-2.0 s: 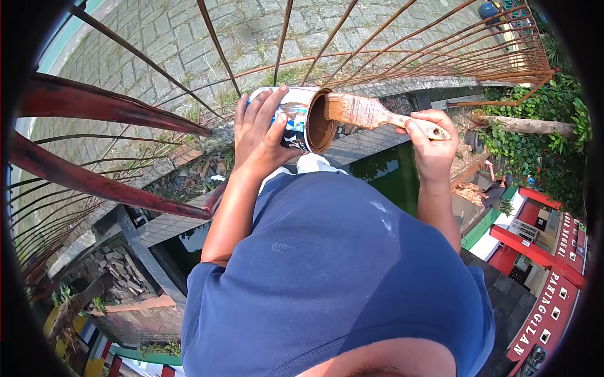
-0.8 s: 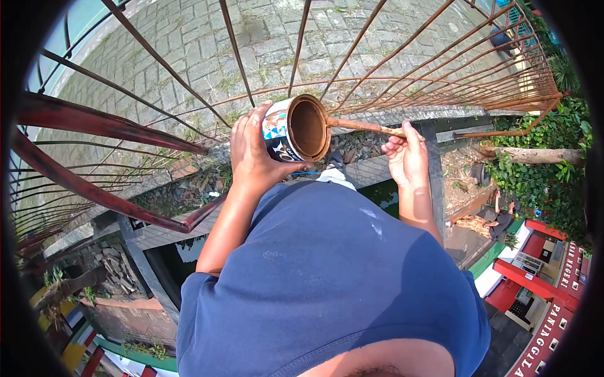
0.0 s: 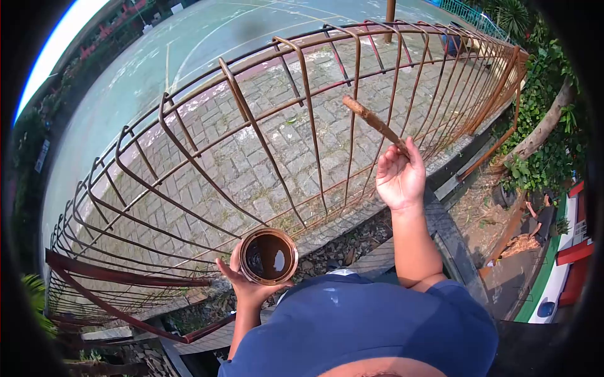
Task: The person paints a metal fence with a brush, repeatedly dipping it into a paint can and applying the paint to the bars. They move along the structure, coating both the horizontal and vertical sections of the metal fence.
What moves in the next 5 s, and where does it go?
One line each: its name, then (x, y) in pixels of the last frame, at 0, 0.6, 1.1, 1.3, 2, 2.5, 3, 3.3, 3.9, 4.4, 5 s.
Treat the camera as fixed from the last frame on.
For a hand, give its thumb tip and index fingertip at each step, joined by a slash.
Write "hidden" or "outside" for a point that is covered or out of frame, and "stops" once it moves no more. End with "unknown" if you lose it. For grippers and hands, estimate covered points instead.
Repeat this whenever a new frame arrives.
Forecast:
open can of brown paint: (268, 256) (261, 268) (258, 270) (256, 271) (251, 268) (252, 267) (246, 273) (243, 279) (234, 281) (231, 279) (229, 282)
wooden-handled paintbrush: (379, 125) (337, 67) (327, 71) (356, 88) (365, 89) (350, 80) (342, 72) (332, 70) (333, 69) (321, 81) (308, 53)
left hand: (290, 285)/(211, 260) (285, 292)/(210, 274) (284, 292)/(210, 277) (283, 292)/(209, 276) (276, 290)/(205, 272) (275, 290)/(205, 266) (267, 297)/(201, 271) (266, 302)/(200, 278) (258, 303)/(193, 282) stops
right hand: (412, 139)/(403, 142) (357, 66)/(359, 72) (346, 73)/(351, 78) (378, 88)/(382, 93) (387, 87)/(391, 89) (352, 86)/(363, 88) (341, 75)/(352, 82) (329, 76)/(344, 81) (336, 76)/(343, 72) (341, 85)/(328, 79) (322, 56)/(315, 45)

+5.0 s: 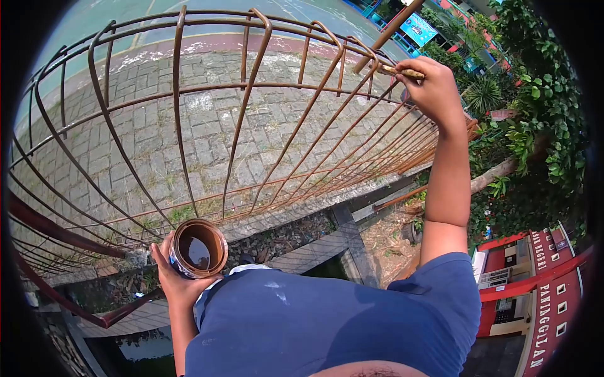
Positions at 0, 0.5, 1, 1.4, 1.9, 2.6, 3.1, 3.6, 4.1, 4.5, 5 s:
open can of brown paint: (198, 249) (198, 248) (200, 248) (191, 253) (209, 244) (224, 242) (235, 239) (237, 239) (238, 242) stops
wooden-handled paintbrush: (387, 69) (398, 97) (333, 132) (388, 147) (411, 116) (392, 87) (416, 102) (458, 94) (426, 53) (426, 55) (408, 42)
left hand: (222, 277)/(147, 241) (223, 277)/(147, 241) (222, 278)/(148, 238) (214, 281)/(140, 244) (232, 274)/(157, 233) (248, 269)/(172, 234) (257, 266)/(185, 229) (261, 266)/(186, 229) (261, 268)/(186, 234) stops
right hand: (396, 77)/(396, 68) (408, 109)/(412, 103) (332, 153)/(333, 144) (385, 172)/(393, 172) (423, 128)/(423, 126) (404, 96)/(402, 95) (419, 108)/(423, 109) (473, 103)/(472, 103) (443, 47)/(439, 51) (434, 45)/(435, 46) (426, 33)/(421, 34)

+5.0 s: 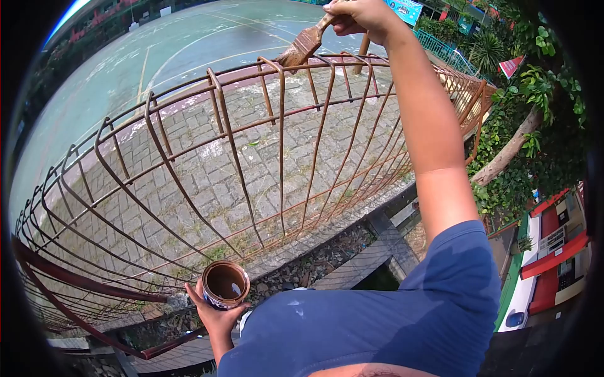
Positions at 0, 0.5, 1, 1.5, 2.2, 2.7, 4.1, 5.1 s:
open can of brown paint: (226, 286) (220, 289) (221, 290) (220, 291) (218, 287) (207, 291) (163, 299) (160, 301)
wooden-handled paintbrush: (319, 28) (314, 22) (344, 17) (334, 17) (349, 28) outside (246, 7) (281, 16)
left hand: (249, 306)/(181, 283) (245, 308)/(177, 289) (245, 310)/(176, 290) (246, 309)/(176, 292) (244, 306)/(174, 289) (232, 310)/(164, 292) (185, 320)/(130, 294) (183, 319)/(128, 297)
right hand: (331, 6)/(329, 11) (309, 1)/(317, 3) outside/(351, 4) outside/(337, 0) (358, 17)/(353, 13) outside outside outside/(286, 0)

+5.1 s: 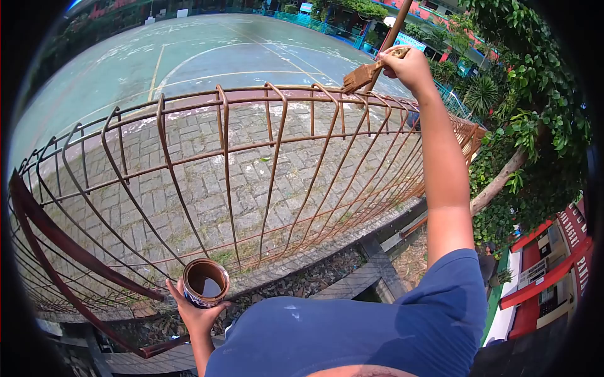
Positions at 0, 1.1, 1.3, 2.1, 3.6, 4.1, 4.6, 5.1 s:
open can of brown paint: (205, 284) (217, 283) (224, 277) (273, 265) (259, 268) (249, 270) (255, 267) (233, 274)
wooden-handled paintbrush: (376, 68) (370, 163) (361, 198) (390, 157) (394, 159) (361, 226) (323, 252) (280, 275)
left hand: (230, 304)/(162, 279) (240, 305)/(173, 276) (247, 301)/(181, 266) (298, 289)/(227, 257) (278, 292)/(211, 256) (264, 295)/(203, 259) (266, 293)/(220, 251) (250, 299)/(196, 266)
right hand: (376, 54)/(380, 57) (370, 183)/(374, 178) (361, 214)/(365, 208) (389, 165)/(394, 163) (389, 174)/(391, 169) (365, 229)/(368, 226) (345, 246)/(339, 245) (300, 288)/(298, 271)

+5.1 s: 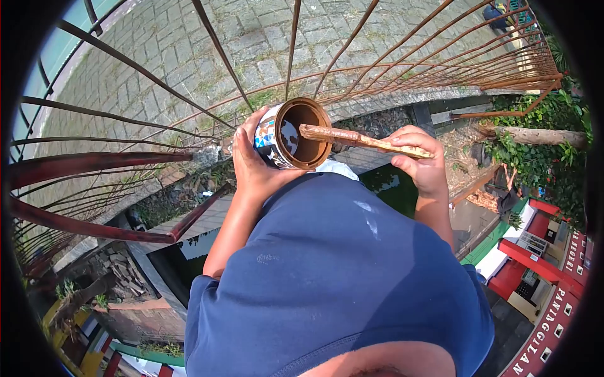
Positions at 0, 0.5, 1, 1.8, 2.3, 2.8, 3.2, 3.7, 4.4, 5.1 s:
open can of brown paint: (293, 134) (261, 142) (243, 153) (225, 176) (230, 175) (230, 171) (234, 170) (233, 169) (252, 159) (260, 164)
wooden-handled paintbrush: (363, 141) (330, 163) (317, 162) (252, 174) (256, 174) (295, 190) (299, 157) (327, 133) (330, 120) (328, 116)
left hand: (309, 167)/(234, 128) (287, 169)/(188, 157) (270, 172)/(182, 182) (246, 175)/(175, 214) (249, 177)/(178, 208) (256, 187)/(181, 190) (258, 183)/(184, 185) (258, 182)/(186, 184) (270, 184)/(220, 144) (278, 185)/(222, 150)
right hand: (389, 166)/(392, 141) (357, 182)/(365, 165) (348, 168)/(348, 152) (254, 184)/(260, 167) (261, 182)/(264, 168) (328, 203)/(318, 199) (327, 161)/(331, 148) (361, 118)/(357, 121) (356, 102)/(358, 111) (351, 92)/(357, 101)

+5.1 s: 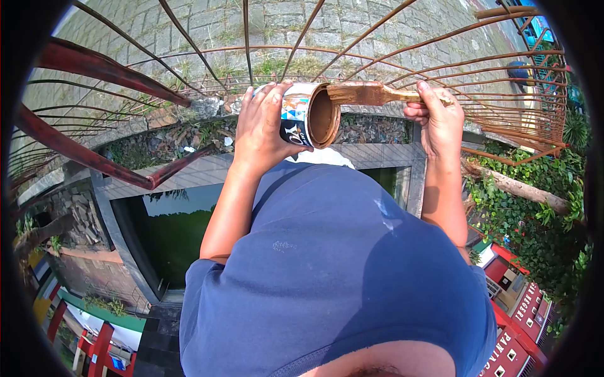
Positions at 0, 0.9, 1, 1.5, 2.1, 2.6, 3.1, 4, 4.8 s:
open can of brown paint: (307, 115) (440, 105) (449, 106) (450, 103) (430, 105) (404, 100) (406, 105) (416, 112) (444, 124)
wooden-handled paintbrush: (389, 95) (477, 124) (482, 127) (471, 117) (544, 127) (551, 119) (553, 115) (555, 134) (554, 119)
left hand: (308, 146)/(284, 81) (416, 134)/(447, 79) (424, 134)/(458, 84) (431, 134)/(448, 72) (420, 144)/(400, 55) (413, 140)/(351, 65) (412, 142)/(359, 69) (419, 149)/(382, 71) (448, 153)/(425, 99)
right hand: (421, 83)/(420, 93) (498, 131)/(496, 134) (500, 132)/(499, 134) (490, 125)/(486, 125) (545, 154)/(544, 148) (555, 140)/(555, 139) (551, 126)/(556, 131) (553, 145)/(555, 149) (553, 127)/(555, 130)

